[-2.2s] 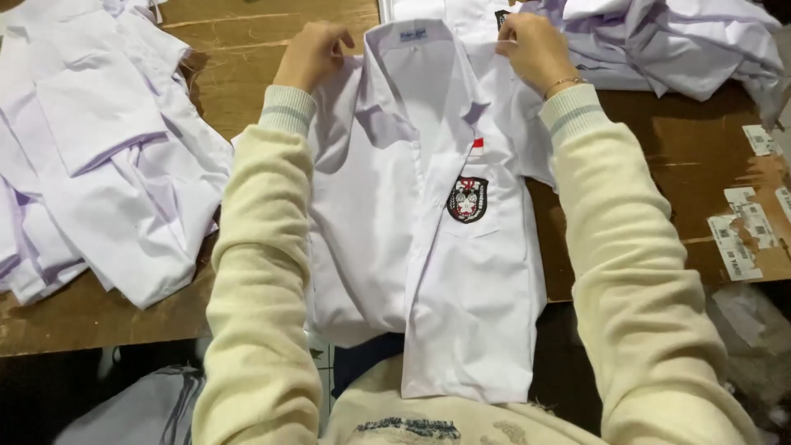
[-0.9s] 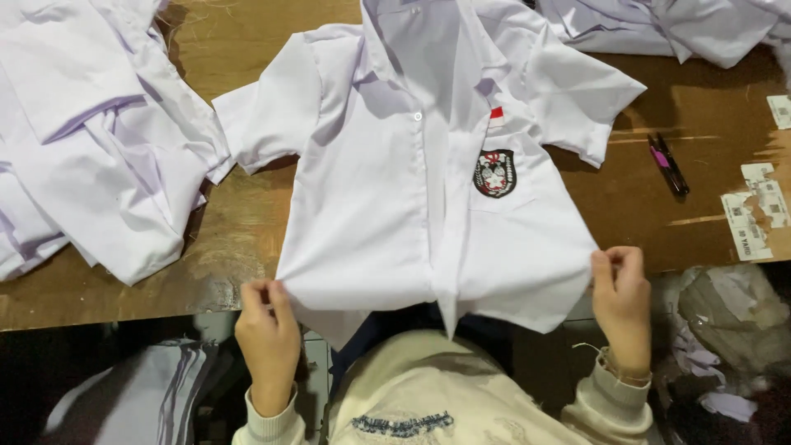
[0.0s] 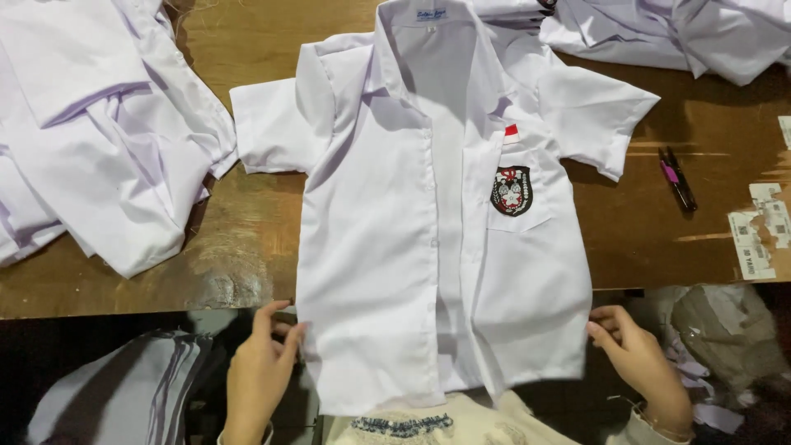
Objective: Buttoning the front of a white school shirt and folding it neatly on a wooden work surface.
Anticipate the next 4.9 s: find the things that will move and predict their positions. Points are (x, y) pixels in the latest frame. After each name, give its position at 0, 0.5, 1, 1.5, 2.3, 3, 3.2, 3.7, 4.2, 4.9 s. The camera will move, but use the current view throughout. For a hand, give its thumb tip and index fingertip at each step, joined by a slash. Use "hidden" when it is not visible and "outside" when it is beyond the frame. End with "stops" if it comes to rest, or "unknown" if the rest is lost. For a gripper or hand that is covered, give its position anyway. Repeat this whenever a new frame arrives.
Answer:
left hand: (300, 327)/(285, 308) (212, 173)/(216, 171) (262, 132)/(251, 150) (223, 144)/(209, 142) (230, 173)/(218, 154) (237, 154)/(197, 121) (210, 122)/(177, 99) (217, 121)/(195, 83) (294, 153)/(268, 117) (398, 65)/(404, 55)
right hand: (591, 326)/(592, 320) (648, 154)/(667, 143) (628, 123)/(629, 133) (659, 114)/(666, 123) (650, 126)/(671, 114) (639, 133)/(671, 107) (647, 129)/(679, 98) (639, 117)/(673, 90) (584, 130)/(596, 108) (495, 107)/(503, 111)

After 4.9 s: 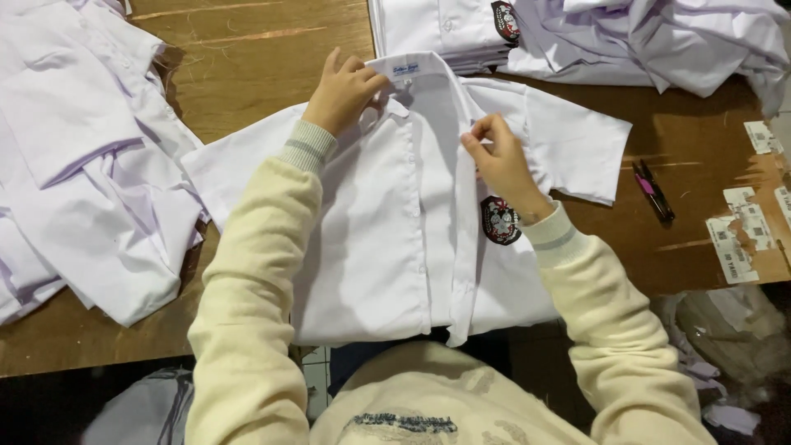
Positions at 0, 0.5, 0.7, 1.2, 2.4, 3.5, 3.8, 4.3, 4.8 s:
left hand: (374, 99)/(378, 90) (389, 90)/(385, 91) (381, 90)/(382, 91) (367, 77)/(364, 79) (377, 86)/(358, 69) (356, 100)/(361, 82) (353, 94)/(354, 93) (365, 81)/(356, 84) (367, 88)/(347, 85)
right hand: (464, 135)/(472, 138) (433, 145)/(436, 143) (396, 112)/(410, 100) (392, 103)/(397, 109) (403, 107)/(401, 108) (375, 81)/(379, 85) (373, 80)/(382, 75) (377, 101)/(375, 72) (402, 323)/(435, 312)

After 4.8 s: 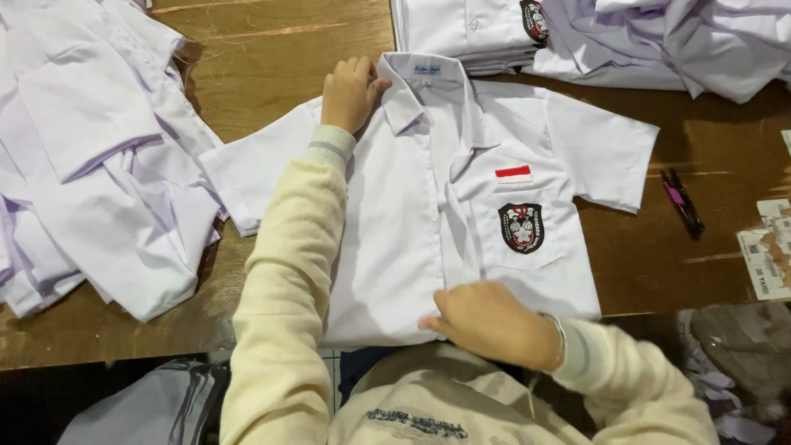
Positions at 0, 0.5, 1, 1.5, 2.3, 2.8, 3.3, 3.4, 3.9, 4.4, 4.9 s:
left hand: (390, 82)/(369, 78) (392, 73)/(368, 75) (393, 65)/(361, 69) (385, 69)/(369, 76) (391, 63)/(368, 69) (383, 63)/(361, 63) (379, 82)/(353, 80) (378, 84)/(356, 69) (408, 74)/(405, 58) (410, 63)/(422, 40) (430, 53)/(432, 52)
right hand: (422, 325)/(455, 314) (428, 349)/(435, 328) (442, 357)/(437, 348) (458, 324)/(447, 313) (473, 379)/(478, 361) (490, 439)/(493, 433) (497, 371)/(500, 366) (500, 374)/(501, 350) (516, 325)/(526, 303) (489, 346)/(509, 327) (503, 358)/(502, 353)

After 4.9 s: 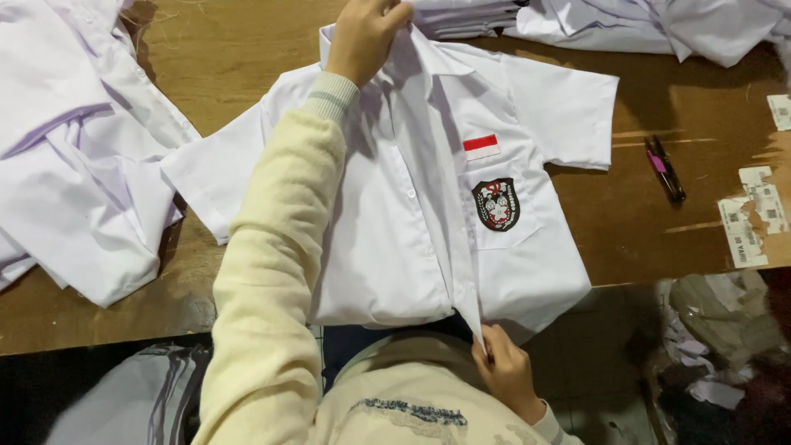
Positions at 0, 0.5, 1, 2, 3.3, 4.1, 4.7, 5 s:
left hand: (397, 21)/(398, 19) (432, 33)/(406, 38) (378, 39)/(403, 30) (388, 55)/(401, 41) (528, 84)/(543, 68) (519, 198)/(537, 130) stops
right hand: (478, 339)/(477, 334) (482, 345)/(476, 319) (488, 352)/(469, 321) (571, 306)/(579, 310) (578, 302)/(575, 312) (607, 320)/(618, 313) (528, 175)/(530, 163) (527, 167)/(534, 164)

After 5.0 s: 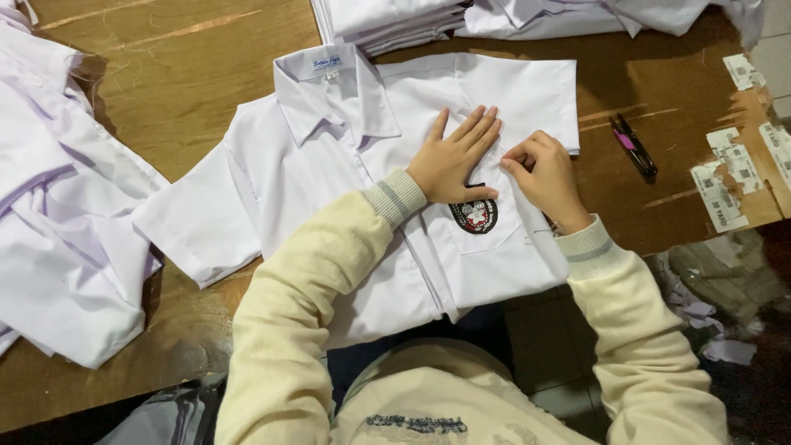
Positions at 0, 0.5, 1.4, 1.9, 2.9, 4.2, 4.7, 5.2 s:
left hand: (501, 199)/(502, 122) (499, 193)/(510, 132) (381, 161)/(390, 152) (333, 113)/(335, 116) (420, 314)/(421, 324) (328, 108)/(281, 61) (363, 98)/(323, 42) (375, 141)/(364, 125)
right hand: (501, 163)/(507, 159) (672, 216)/(652, 229) (493, 157)/(507, 117) (351, 121)/(354, 115) (359, 105)/(355, 109) (411, 74)/(418, 52) (440, 72)/(451, 48) (383, 155)/(400, 133)

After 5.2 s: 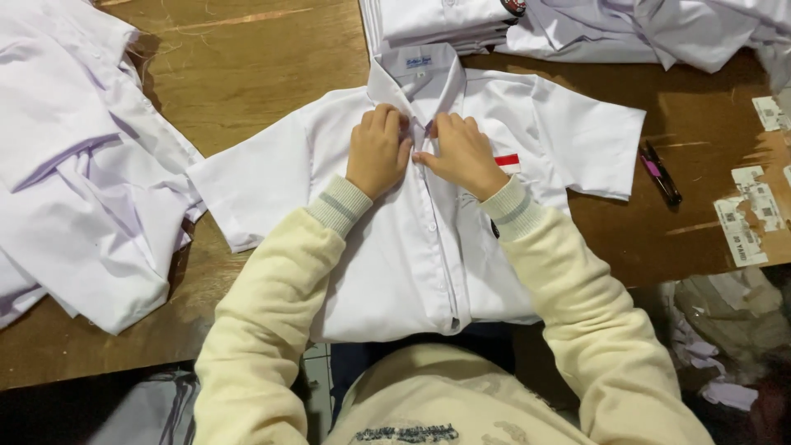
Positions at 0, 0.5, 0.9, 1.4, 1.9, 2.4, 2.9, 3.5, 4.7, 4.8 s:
left hand: (410, 143)/(403, 126) (412, 145)/(399, 102) (378, 88)/(372, 82) (369, 71)/(363, 67) (379, 101)/(380, 97) (402, 116)/(413, 103) (410, 115)/(401, 115) (425, 135)/(417, 123) (417, 113)/(414, 121) (415, 113)/(413, 122)
right hand: (417, 157)/(436, 137) (432, 149)/(427, 123) (450, 82)/(456, 61) (430, 84)/(455, 65) (430, 85)/(457, 60) (416, 124)/(438, 136) (432, 111)/(436, 124) (428, 119)/(424, 131) (422, 126)/(432, 139) (421, 126)/(431, 139)

